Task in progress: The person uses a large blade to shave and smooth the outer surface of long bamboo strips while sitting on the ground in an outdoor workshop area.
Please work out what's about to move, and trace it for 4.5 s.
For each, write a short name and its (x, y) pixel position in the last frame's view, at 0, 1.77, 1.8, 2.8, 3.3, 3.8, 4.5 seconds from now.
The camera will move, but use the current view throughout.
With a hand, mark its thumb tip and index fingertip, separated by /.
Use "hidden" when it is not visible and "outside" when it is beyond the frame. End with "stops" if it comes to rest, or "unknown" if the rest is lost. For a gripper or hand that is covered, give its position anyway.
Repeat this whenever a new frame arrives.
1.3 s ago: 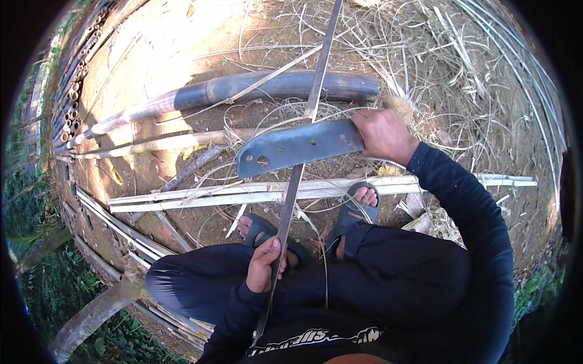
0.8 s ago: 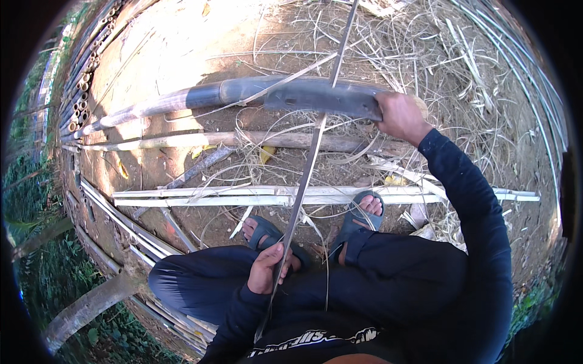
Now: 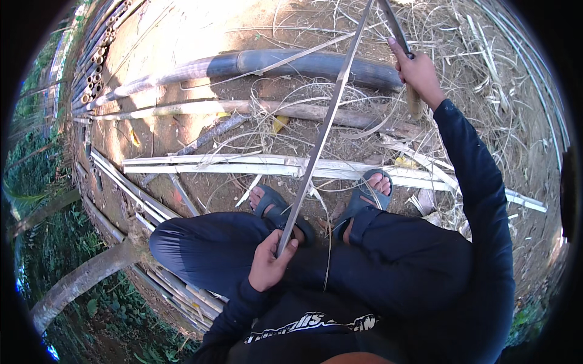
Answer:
large machete with wooden handle: (399, 38) (431, 44) (428, 53) (355, 89) (424, 33) (425, 31) (339, 133)
long bamboo strip: (327, 123) (367, 50) (368, 46) (345, 102) (348, 97) (340, 95) (356, 86)
left hand: (295, 242)/(290, 246) (328, 155)/(303, 146) (328, 149)/(305, 141) (289, 216)/(278, 211) (259, 261)/(249, 261) (248, 263)/(241, 268) (324, 170)/(310, 167)
right hand: (387, 44)/(399, 70) (409, 43)/(409, 54) (407, 53)/(408, 65) (399, 99)/(406, 94) (430, 63)/(438, 67) (427, 55)/(436, 61) (378, 155)/(384, 143)

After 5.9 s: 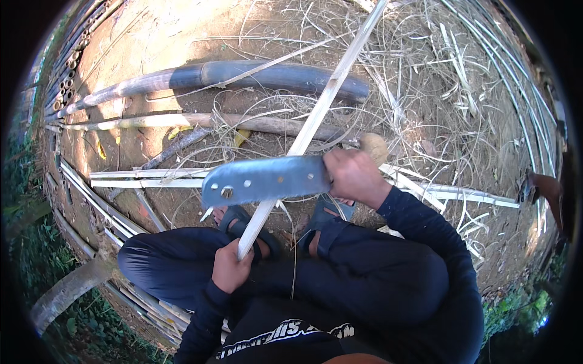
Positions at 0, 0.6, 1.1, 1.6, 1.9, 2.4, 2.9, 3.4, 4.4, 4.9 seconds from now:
large machete with wooden handle: (284, 177) (358, 79) (404, 44) (375, 136) (372, 144) hidden hidden hidden (380, 122) (380, 122)
long bamboo strip: (316, 118) (307, 127) (314, 123) (315, 85) (317, 52) (347, 72) (415, 26) (469, 137) (503, 135) (503, 135)
left hand: (253, 250)/(246, 253) (261, 245)/(248, 257) (258, 260)/(251, 268) (237, 250)/(232, 261) (213, 251)/(205, 249) (201, 257)/(191, 248) (190, 244)/(177, 234) (153, 226)/(141, 221) (384, 221)/(385, 164) (375, 230)/(380, 172)
right hand: (335, 177)/(339, 165) (380, 114)/(390, 112) (408, 68)/(422, 78) (376, 160)/(383, 168) (367, 169)/(375, 178) (339, 62)/(327, 82) (380, 40)/(366, 53) (451, 156)/(435, 148) (441, 182)/(421, 177) (409, 200)/(416, 191)

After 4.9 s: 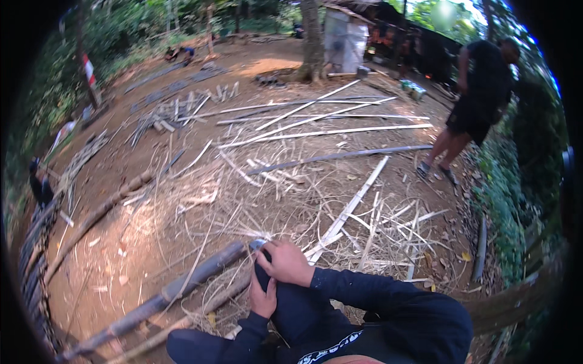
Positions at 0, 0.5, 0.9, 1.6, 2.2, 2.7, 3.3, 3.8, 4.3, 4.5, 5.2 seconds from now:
left hand: (276, 277)/(254, 261) (276, 281)/(253, 266) (202, 334)/(167, 334) (197, 343)/(170, 341) (192, 344)/(169, 345) (185, 348)/(161, 352) (208, 358)/(194, 357) outside outside outside (164, 350)/(162, 348)
right hand: (260, 254)/(267, 250) (261, 254)/(265, 251) (266, 248)/(268, 247) (252, 260)/(253, 253) (251, 261)/(252, 253) (253, 259)/(254, 252) (259, 272)/(252, 250) (253, 267)/(251, 245) (245, 278)/(238, 257) (252, 280)/(246, 259) (281, 275)/(279, 254)

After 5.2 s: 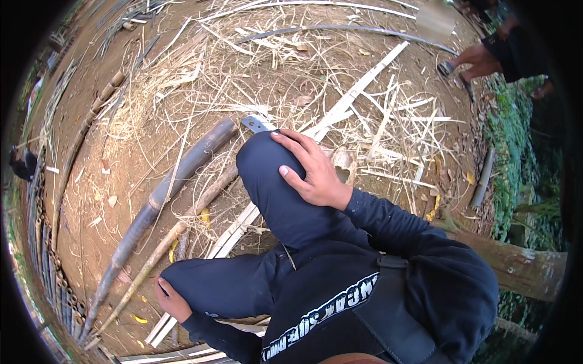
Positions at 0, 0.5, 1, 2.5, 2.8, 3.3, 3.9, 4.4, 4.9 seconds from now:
large machete with wooden handle: (260, 126) (260, 126) (277, 140) hidden hidden hidden hidden hidden hidden
long bamboo strip: (248, 214) (248, 214) (248, 214) (248, 214) (248, 214) (277, 180) (278, 173) (241, 178) (173, 198)
short pale bamboo sliver: hidden hidden hidden hidden hidden hidden hidden (326, 73) (210, 18)
left hand: (161, 279)/(159, 275) (175, 288)/(158, 290) (175, 283)/(158, 287) (265, 213)/(256, 202) (261, 213)/(251, 200) (251, 204)/(248, 202) (242, 204)/(235, 194) (209, 192)/(202, 182) (140, 220)/(123, 209)
right hand: (285, 166)/(281, 137) (309, 168)/(315, 159) (298, 167)/(306, 151) (372, 228)/(376, 225) (364, 227)/(368, 224) (359, 232)/(365, 231) (352, 230)/(359, 229) (370, 105)/(375, 103) (253, 91)/(257, 63)

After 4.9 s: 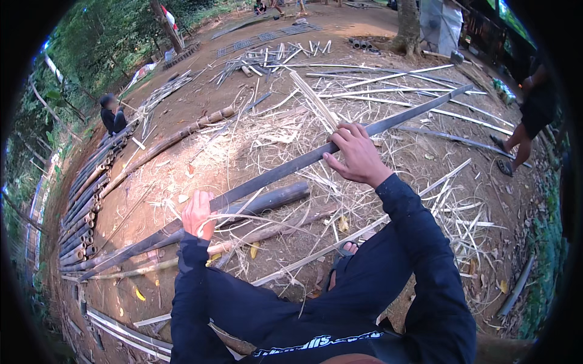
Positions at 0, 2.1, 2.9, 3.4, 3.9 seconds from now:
long bamboo strip: (269, 177) (275, 184) (263, 170) (304, 173) (320, 183)
short pale bamboo sliver: (316, 102) (325, 183) (324, 177) (319, 206) (319, 206)
left hand: (214, 207)/(209, 191) (196, 230)/(195, 217) (197, 231)/(195, 218) (238, 226)/(233, 216) (212, 244)/(203, 238)
right hand: (328, 154)/(335, 138) (342, 201)/(372, 188) (309, 194)/(319, 201) (400, 129)/(355, 113) (401, 143)/(376, 147)

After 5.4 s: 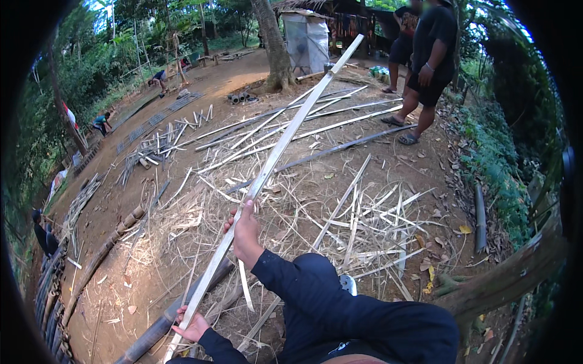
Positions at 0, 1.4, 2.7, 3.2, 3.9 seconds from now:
long bamboo strip: (253, 191) (215, 241) (240, 214) stops
left hand: (169, 323)/(176, 315) outside outside outside outside
right hand: (251, 199)/(234, 211) (208, 260)/(191, 273) (245, 217)/(223, 235) stops

